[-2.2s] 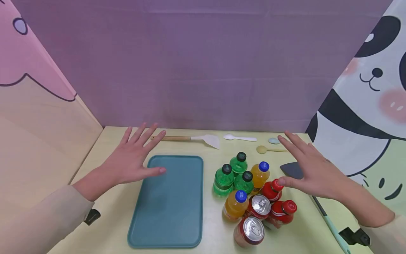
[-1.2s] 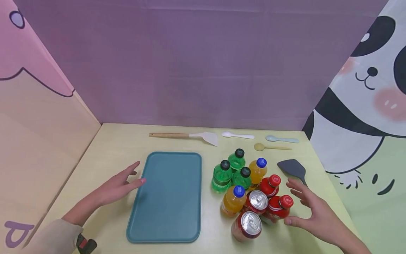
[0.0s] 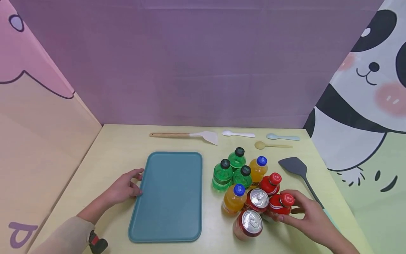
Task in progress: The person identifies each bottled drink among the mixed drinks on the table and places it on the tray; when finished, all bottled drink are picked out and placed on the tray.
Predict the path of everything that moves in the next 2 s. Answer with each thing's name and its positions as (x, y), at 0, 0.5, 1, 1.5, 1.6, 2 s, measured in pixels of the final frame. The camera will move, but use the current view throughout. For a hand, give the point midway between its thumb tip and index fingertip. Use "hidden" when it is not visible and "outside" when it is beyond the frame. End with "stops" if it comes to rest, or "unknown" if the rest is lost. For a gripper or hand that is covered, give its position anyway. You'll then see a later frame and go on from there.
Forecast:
red bottle with red cap: (278, 205) (280, 204) (288, 196) (278, 168) (268, 162) (232, 140)
right hand: (269, 201) (272, 200) (283, 190) (276, 162) (267, 154) (230, 131)

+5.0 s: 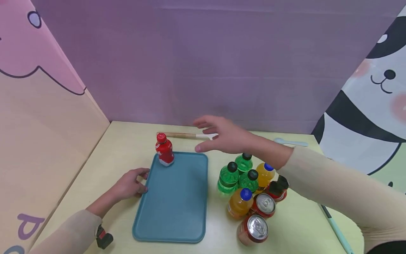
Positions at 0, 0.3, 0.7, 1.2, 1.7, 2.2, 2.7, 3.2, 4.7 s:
red bottle with red cap: (275, 192) (275, 192) (275, 192) (275, 192) (275, 192) (277, 191) (279, 190) (296, 172) (183, 149)
right hand: (188, 136) (225, 139) (275, 161) (279, 182) (269, 187) (268, 186) (272, 183) (296, 162) (175, 138)

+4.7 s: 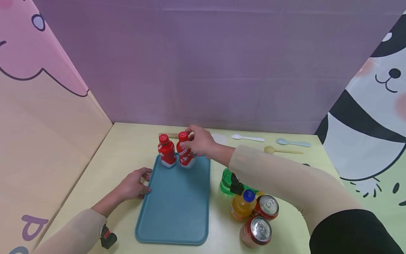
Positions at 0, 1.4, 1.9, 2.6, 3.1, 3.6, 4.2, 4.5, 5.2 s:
orange soda bottle with blue cap: (268, 176) (268, 176) (268, 176) (268, 176) (268, 175) (269, 174) (277, 160) (278, 138) (222, 134)
right hand: (177, 139) (190, 132) (241, 147) (260, 168) (261, 168) (263, 165) (274, 146) (276, 124) (216, 120)

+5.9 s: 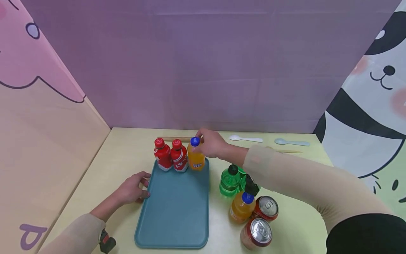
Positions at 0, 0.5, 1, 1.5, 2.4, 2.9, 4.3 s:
green soda bottle with black cap: (246, 183) (246, 183) (246, 183) (246, 183) (246, 183) (250, 185) (264, 170)
right hand: (189, 145) (188, 150) (191, 142) (233, 135) (247, 178) (244, 179) (261, 158)

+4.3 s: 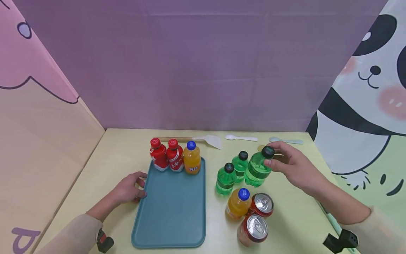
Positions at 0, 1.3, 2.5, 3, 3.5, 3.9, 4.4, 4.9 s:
green soda bottle with black cap: (259, 167) (170, 161) (158, 175) stops
right hand: (256, 156) (162, 148) (150, 166) (158, 162) (207, 157) (233, 177) (234, 192) (234, 196)

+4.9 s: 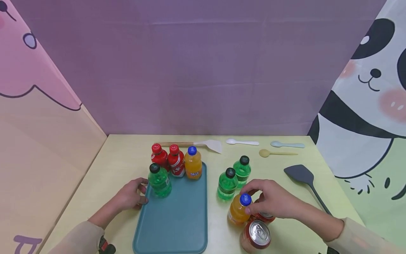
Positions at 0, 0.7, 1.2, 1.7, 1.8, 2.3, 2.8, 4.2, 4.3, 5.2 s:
orange soda bottle with blue cap: (240, 210) (240, 202) (233, 191) (200, 182) (196, 180) (178, 180) stops
right hand: (236, 201) (236, 193) (225, 180) (191, 170) (186, 168) (168, 168) (166, 168) (237, 162) stops

